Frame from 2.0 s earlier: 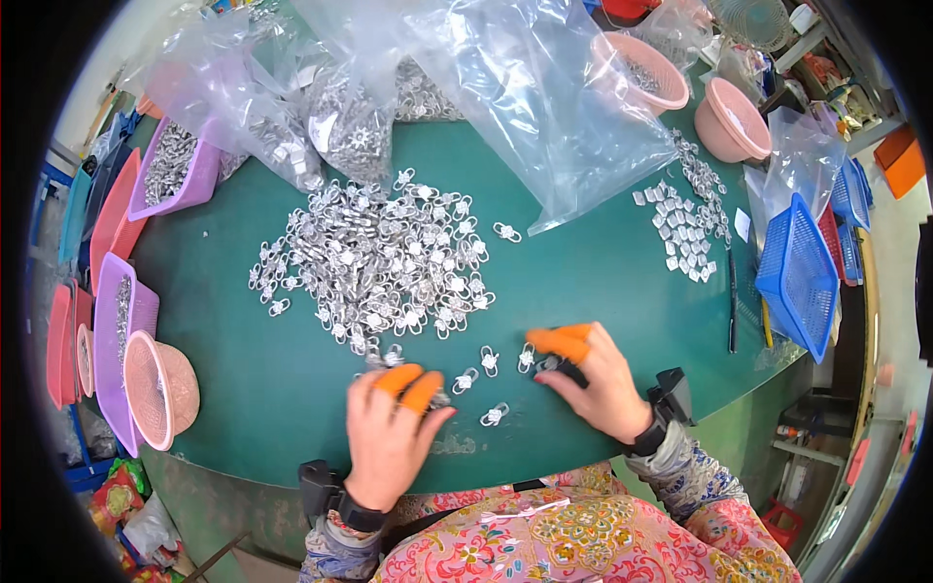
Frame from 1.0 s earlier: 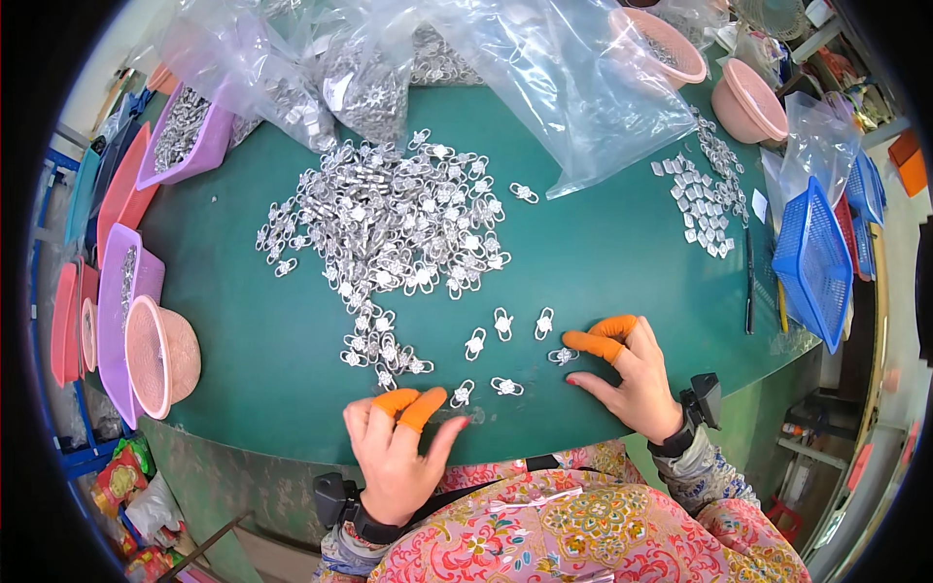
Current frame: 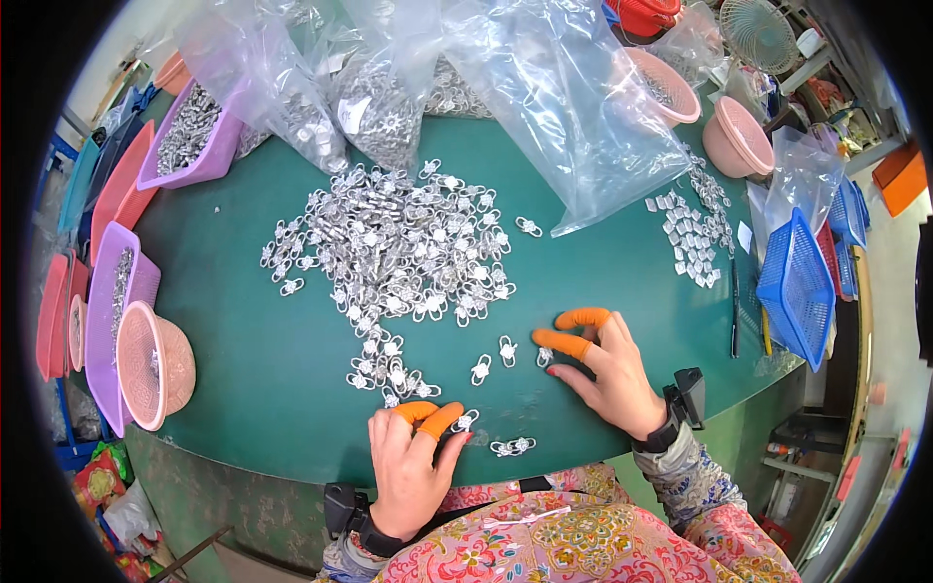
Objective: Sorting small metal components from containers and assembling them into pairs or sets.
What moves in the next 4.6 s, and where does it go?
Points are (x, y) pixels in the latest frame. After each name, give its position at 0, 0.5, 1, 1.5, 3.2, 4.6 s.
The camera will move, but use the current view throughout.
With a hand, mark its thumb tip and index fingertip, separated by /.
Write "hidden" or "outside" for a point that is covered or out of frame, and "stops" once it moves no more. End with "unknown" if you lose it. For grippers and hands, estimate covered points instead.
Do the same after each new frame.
silver double-loop metal clasp: (481, 370) (481, 370) (498, 389) (491, 379) hidden hidden
silver double-loop metal clasp: (507, 350) (507, 350) (507, 350) (536, 376) hidden hidden
silver double-loop metal clasp: (465, 421) (484, 440) (484, 440) (484, 440) hidden hidden
left hand: (458, 436)/(453, 414) (472, 426)/(461, 403) (484, 401)/(483, 384) (467, 399)/(465, 370) (447, 419)/(440, 394) (418, 389)/(411, 371)
right hand: (551, 374)/(545, 339) (524, 396)/(523, 354) (545, 352)/(541, 329) (549, 390)/(538, 355) (540, 353)/(530, 318) (505, 345)/(498, 317)

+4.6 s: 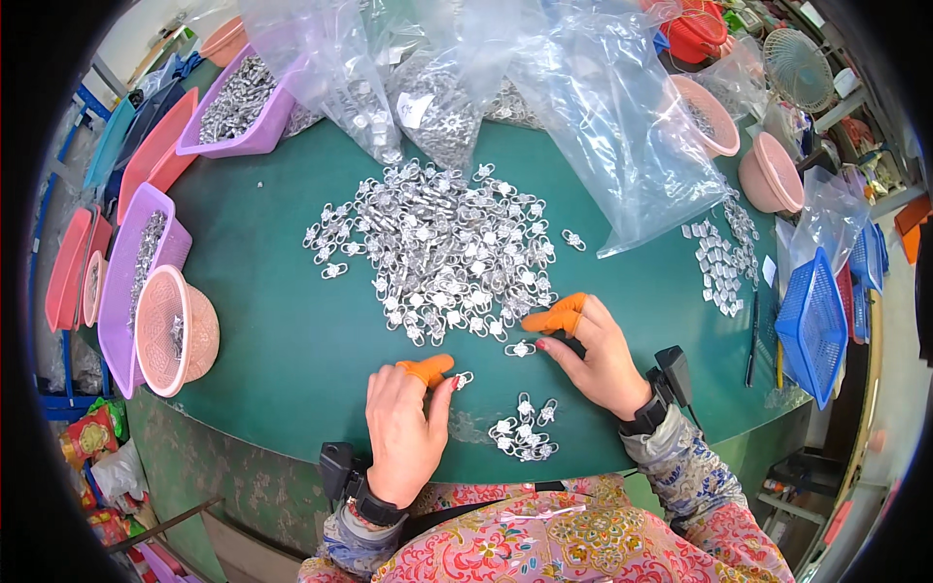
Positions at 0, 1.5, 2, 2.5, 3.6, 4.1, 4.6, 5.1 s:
blue plastic mesh basket: (811, 325) (745, 526) (576, 467) (498, 477) (511, 470) stops
large empty clear plastic bag: (620, 134) (620, 134) (620, 134) (620, 134) (620, 134) (620, 134) (638, 134) (581, 38)
left hand: (447, 386)/(442, 368) (556, 519)/(570, 500) (464, 438)/(486, 433) (420, 477)/(408, 443) (392, 501)/(380, 488) (456, 450)/(462, 429) (459, 441)/(463, 417) (447, 435)/(453, 418)
right hand: (535, 352)/(532, 324) (727, 556)/(739, 542) (548, 515)/(534, 500) (534, 497)/(526, 464) (542, 500)/(528, 477) (521, 477)/(506, 461) (650, 200)/(655, 196) (606, 109)/(611, 100)

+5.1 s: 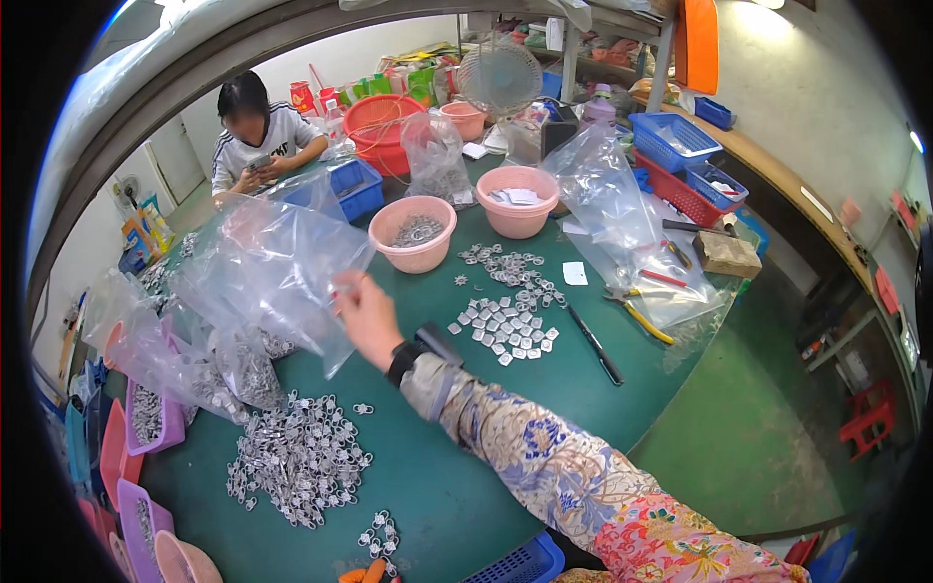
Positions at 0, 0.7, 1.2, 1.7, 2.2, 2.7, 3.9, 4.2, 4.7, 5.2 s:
blue plastic mesh basket: (522, 566) (522, 566) (522, 566) (522, 566) (522, 566) (522, 566) (522, 566) (522, 566) outside (490, 579)
large empty clear plastic bag: (277, 270) (362, 315) stops
left hand: (390, 579)/(379, 565) (391, 576)/(379, 563) (383, 579)/(373, 566) (380, 580)/(375, 565) outside/(376, 573) outside/(379, 574) outside/(383, 571) (396, 576)/(386, 559) outside outside
right hand: (334, 296)/(339, 283) (371, 537)/(336, 512) (397, 479)/(371, 454) (520, 260)/(518, 255) (534, 288)/(524, 281) (527, 276)/(518, 276) (463, 260)/(464, 254) (489, 248)/(483, 240) (459, 380)/(442, 372) (516, 292)/(500, 282)

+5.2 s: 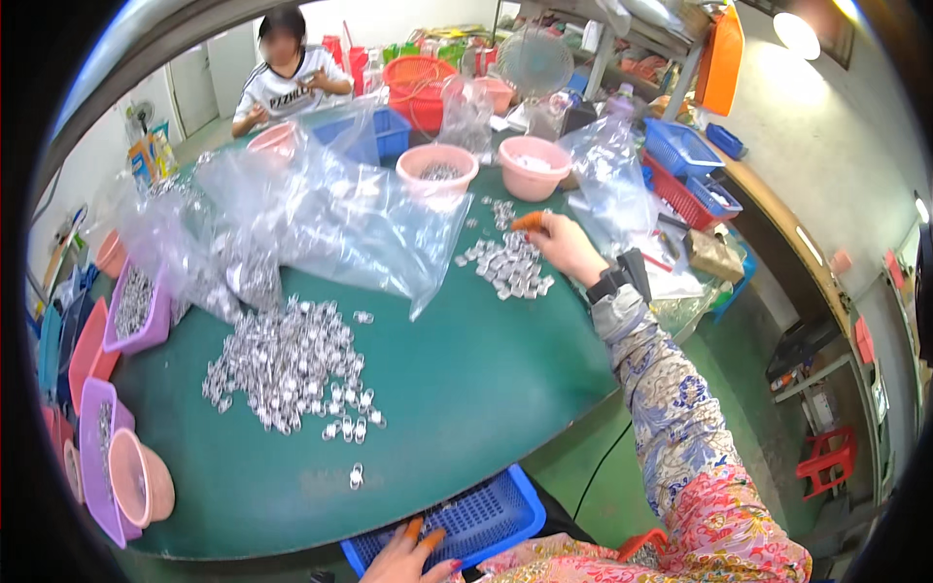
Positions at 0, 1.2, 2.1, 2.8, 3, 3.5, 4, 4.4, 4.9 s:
blue plastic mesh basket: (452, 528) hidden (477, 536) stops
silver double-loop metal clasp: hidden hidden (485, 316) (473, 365) (473, 365) (473, 365) (473, 365) hidden hidden
left hand: (441, 564)/(432, 531) (310, 503)/(318, 493) (314, 503)/(321, 491) (317, 506)/(322, 492) (318, 507)/(323, 493) (316, 510)/(322, 496) (316, 508)/(321, 495) (315, 505)/(321, 495) (352, 425)/(361, 395)
right hand: (522, 238)/(509, 228) (523, 209)/(520, 202) (486, 313)/(478, 317) (489, 360)/(473, 341) (495, 361)/(481, 347) (500, 362)/(487, 343) (501, 357)/(494, 332) (460, 402)/(450, 381) (525, 258)/(518, 244)

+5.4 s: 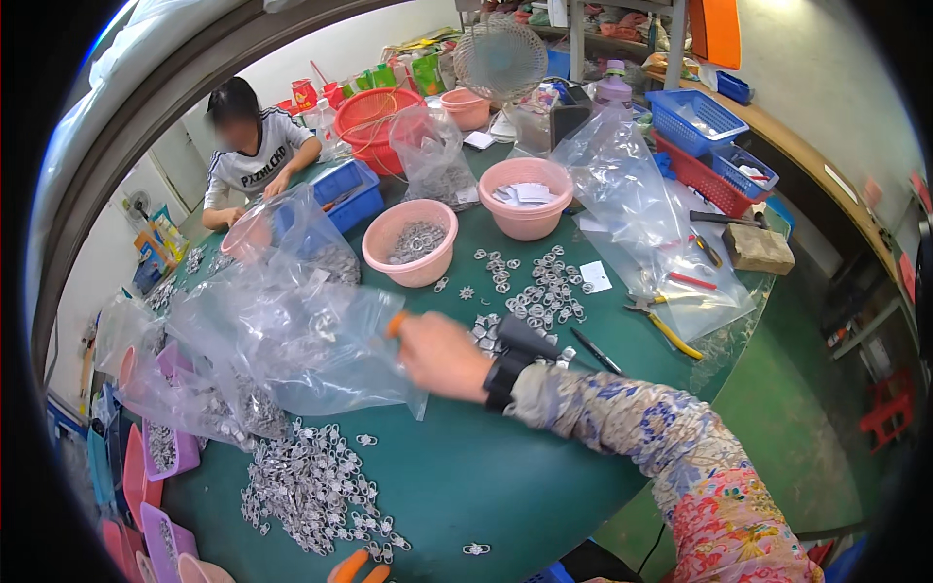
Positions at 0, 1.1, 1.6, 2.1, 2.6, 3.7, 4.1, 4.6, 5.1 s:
left hand: outside/(389, 572) outside outside outside outside/(400, 579) outside outside/(406, 573) outside/(409, 582) outside
right hand: (412, 354)/(406, 338) (531, 519)/(525, 504) (517, 536)/(503, 518) outside (444, 556)/(418, 545) outside/(458, 581) (416, 550)/(391, 540) (434, 545)/(416, 536) (494, 582)/outside

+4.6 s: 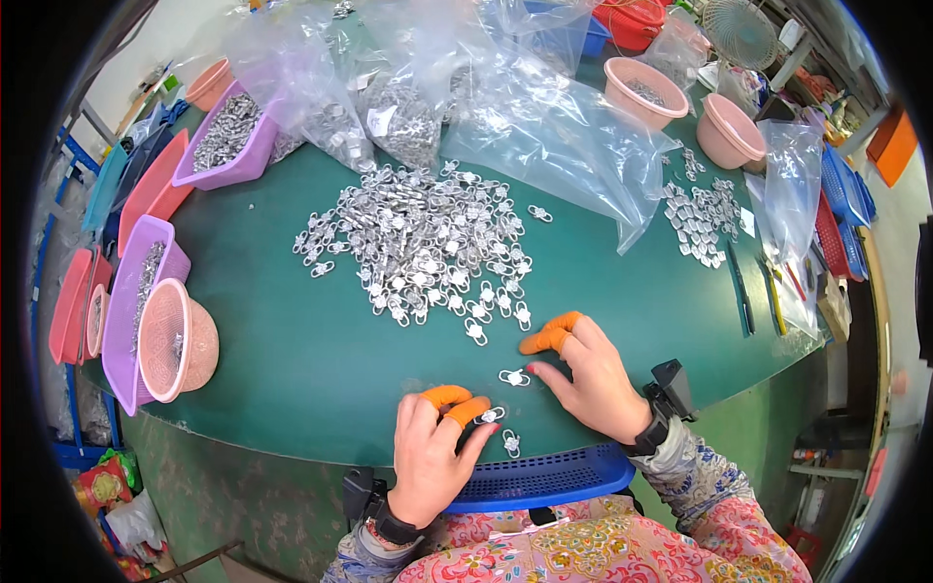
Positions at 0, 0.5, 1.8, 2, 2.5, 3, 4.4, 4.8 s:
left hand: (489, 427)/(481, 403) (503, 464)/(507, 442) (497, 439)/(487, 401) (498, 438)/(486, 406) (529, 445)/(523, 414) (490, 467)/(495, 446) (523, 425)/(517, 411) (468, 432)/(473, 409)
right hand: (537, 365)/(527, 345) (566, 437)/(516, 422) (540, 391)/(533, 354) (559, 374)/(556, 351) (569, 384)/(560, 354) (557, 451)/(537, 427) (572, 436)/(576, 405) (536, 380)/(516, 350)

